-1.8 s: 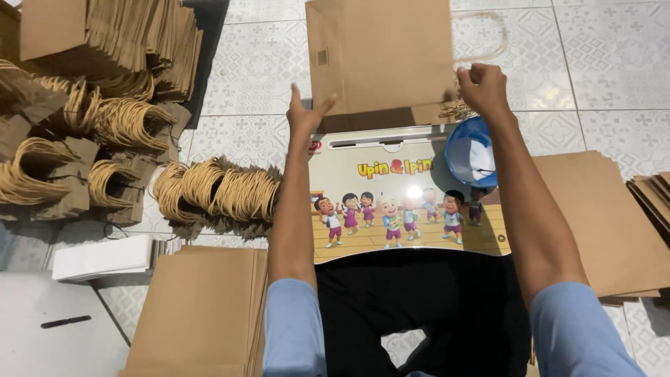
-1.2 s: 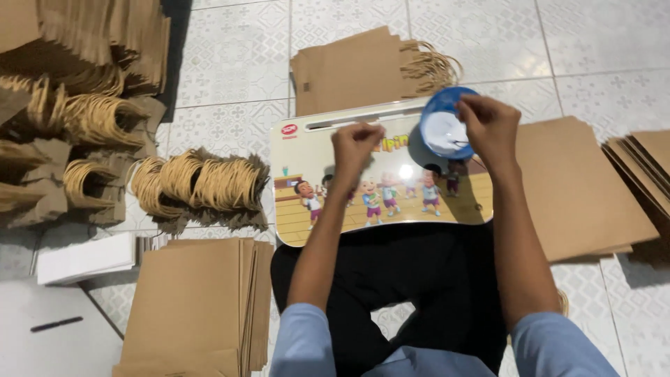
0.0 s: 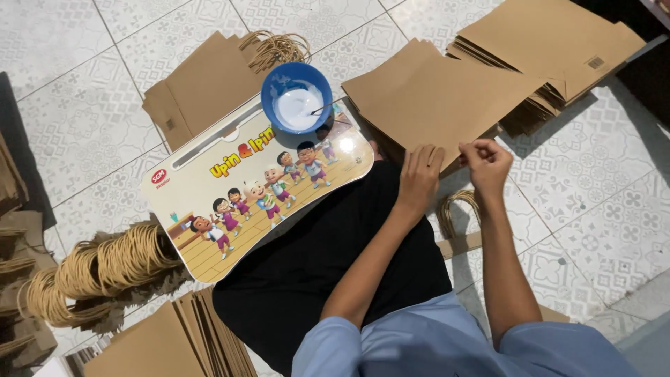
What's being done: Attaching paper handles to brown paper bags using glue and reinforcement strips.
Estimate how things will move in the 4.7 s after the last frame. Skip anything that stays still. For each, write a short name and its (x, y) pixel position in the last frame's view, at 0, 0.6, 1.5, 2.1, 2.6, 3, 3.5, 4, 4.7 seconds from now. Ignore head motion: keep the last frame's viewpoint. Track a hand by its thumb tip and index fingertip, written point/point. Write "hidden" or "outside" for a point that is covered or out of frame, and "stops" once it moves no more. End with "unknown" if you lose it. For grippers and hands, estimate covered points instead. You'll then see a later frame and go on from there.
flat brown paper bag: (445, 105) (456, 84) (195, 194) (215, 189) (223, 186) stops
thin glue stick: (329, 105) (329, 105) (329, 105) (329, 105) (329, 105) (329, 105) (317, 104) (314, 100) (307, 107)
left hand: (436, 161)/(441, 149) (290, 166)/(294, 124) (78, 189)/(61, 184) (183, 186)/(155, 178) (252, 194)/(230, 182) stops
right hand: (461, 145)/(467, 147) (453, 150)/(456, 135) (260, 270)/(263, 262) (232, 265)/(239, 258) (268, 263)/(264, 255) (320, 173)/(329, 176) (315, 101)/(320, 100) (310, 103)/(313, 102) (312, 102)/(318, 98)

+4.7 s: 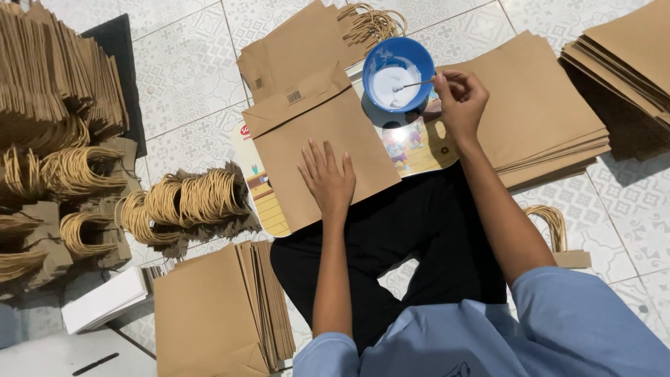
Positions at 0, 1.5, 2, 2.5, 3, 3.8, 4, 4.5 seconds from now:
flat brown paper bag: (321, 145) (321, 145) (327, 140) (332, 139) (332, 141) (333, 132) stops
thin glue stick: (417, 84) (423, 88) (425, 94) (423, 97) (422, 98) (433, 89) stops
left hand: (347, 155)/(328, 143) (306, 233)/(286, 233) (323, 214)/(304, 202) (335, 213)/(316, 203) (336, 219)/(316, 205) (355, 230)/(338, 212) (400, 222)/(397, 210) (500, 252)/(503, 237)
right hand: (434, 77)/(441, 74) (433, 88)/(439, 85) (438, 94)/(444, 88) (430, 93)/(438, 89) (428, 100)/(432, 94) (397, 153)/(394, 150) (411, 177)/(408, 175) (537, 237)/(538, 230)

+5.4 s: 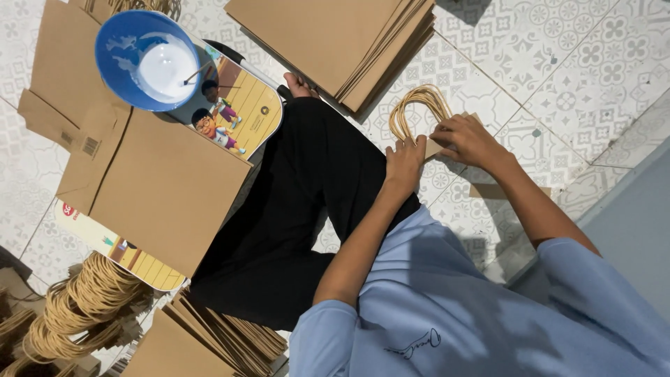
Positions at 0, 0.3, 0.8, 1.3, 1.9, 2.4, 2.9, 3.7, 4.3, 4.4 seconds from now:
thin glue stick: (204, 68) (204, 68) (204, 68) (204, 68) (204, 68) (204, 68) (204, 68) (187, 72) (179, 80) (179, 80)
twisted paper handle with strip: hidden hidden (434, 126) (333, 118) (114, 215) (116, 202) (161, 196) (165, 187) (181, 187) (183, 185)
twisted paper handle with strip: hidden hidden (433, 129) (326, 129) (88, 237) (88, 225) (100, 234) stops
left hand: (410, 159)/(417, 144) (412, 155)/(419, 145) (412, 154)/(418, 137) (338, 172)/(324, 151) (146, 254)/(107, 250) (145, 235)/(116, 232) (206, 212)/(202, 206) (181, 211)/(192, 198) (199, 207)/(195, 197) (202, 207)/(198, 198)
right hand: (440, 156)/(434, 139) (442, 154)/(436, 136) (443, 149)/(441, 132) (364, 141)/(349, 123) (167, 213)/(127, 213) (159, 208)/(126, 203) (174, 223)/(144, 220) (195, 62)/(199, 51) (179, 77)/(168, 59) (181, 78)/(169, 52)

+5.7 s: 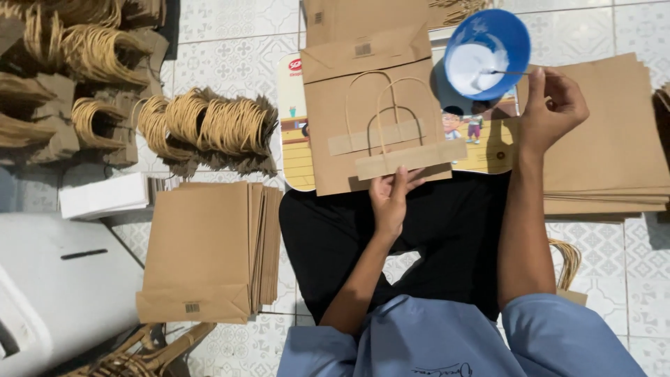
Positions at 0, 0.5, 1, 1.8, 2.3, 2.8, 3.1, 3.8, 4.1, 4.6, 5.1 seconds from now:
thin glue stick: (511, 72) (513, 77) (531, 75) (470, 107) (487, 108) (487, 110) (453, 120) (510, 109) (471, 117) (477, 113) (439, 124)
twisted paper handle with strip: (408, 138) (409, 129) (427, 105) (451, 91) (451, 90) (449, 94) (447, 96) (445, 95) (442, 98) (435, 99) (434, 99)
left hand: (403, 171)/(405, 168) (392, 164)/(393, 145) (415, 139)/(408, 120) (441, 122)/(439, 129) (436, 126)/(436, 131) (435, 130)/(433, 118) (433, 133)/(433, 130) (431, 135)/(431, 123) (430, 135)/(429, 128) (425, 135)/(423, 125) (423, 137)/(422, 134)
right hand: (536, 70)/(541, 70) (543, 75)/(550, 75) (569, 78)/(571, 81) (504, 101)/(511, 107) (522, 103)/(531, 103) (521, 104)/(531, 105) (478, 112)/(489, 110) (544, 106)/(551, 108) (497, 109)/(507, 112) (505, 107)/(514, 109) (467, 115)/(475, 109)

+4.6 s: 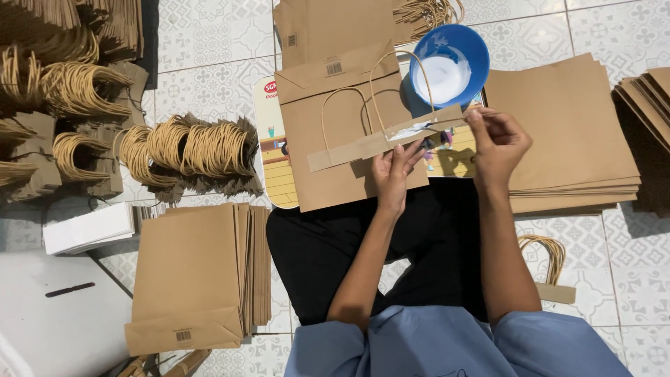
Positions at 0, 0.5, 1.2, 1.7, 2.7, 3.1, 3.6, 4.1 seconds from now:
thin glue stick: (445, 120) (411, 132) (432, 120) (462, 87) (482, 96) (470, 103) (465, 106) (456, 109)
twisted paper handle with strip: (406, 110) (405, 109) (400, 110) (385, 111) (395, 102) (406, 100) (404, 99) (399, 99)
left hand: (400, 144)/(397, 135) (399, 146)/(398, 143) (393, 144)/(393, 139) (379, 147)/(376, 140) (391, 138)/(388, 131) (398, 134)/(397, 138) (396, 137)/(391, 129) (395, 138)/(393, 134)
right hand: (470, 112)/(479, 114) (435, 123)/(443, 117) (461, 113)/(469, 107) (477, 82)/(484, 80) (516, 93)/(521, 98) (502, 97)/(510, 102) (497, 98)/(506, 102) (489, 98)/(499, 101)

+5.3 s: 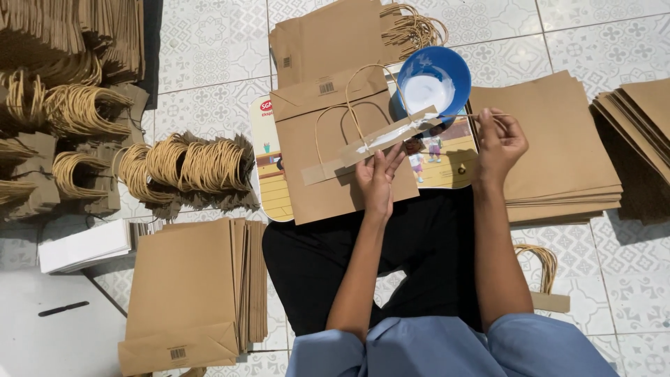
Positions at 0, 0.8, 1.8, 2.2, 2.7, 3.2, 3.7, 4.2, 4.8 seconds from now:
thin glue stick: (461, 116) (444, 122) (404, 133) (422, 128) (454, 98) stops
twisted paper handle with strip: (383, 118) (381, 118) (381, 118) (383, 117) (371, 132) (384, 200) (417, 256) (476, 239) (441, 227)
left hand: (377, 150)/(377, 153) (378, 151)/(379, 155) (380, 152)/(381, 157) (380, 153)/(381, 152) (360, 167)/(364, 166) (349, 192)/(348, 176) (348, 208)/(346, 180) (346, 213)/(340, 187) (343, 177)/(338, 179)
right hand: (483, 111)/(490, 111) (465, 115)/(475, 115) (427, 126)/(435, 120) (448, 115)/(456, 114) (484, 96)/(499, 87) (427, 168)/(420, 181) (466, 273)/(460, 274) (463, 267)/(460, 269) (447, 285)/(444, 287)

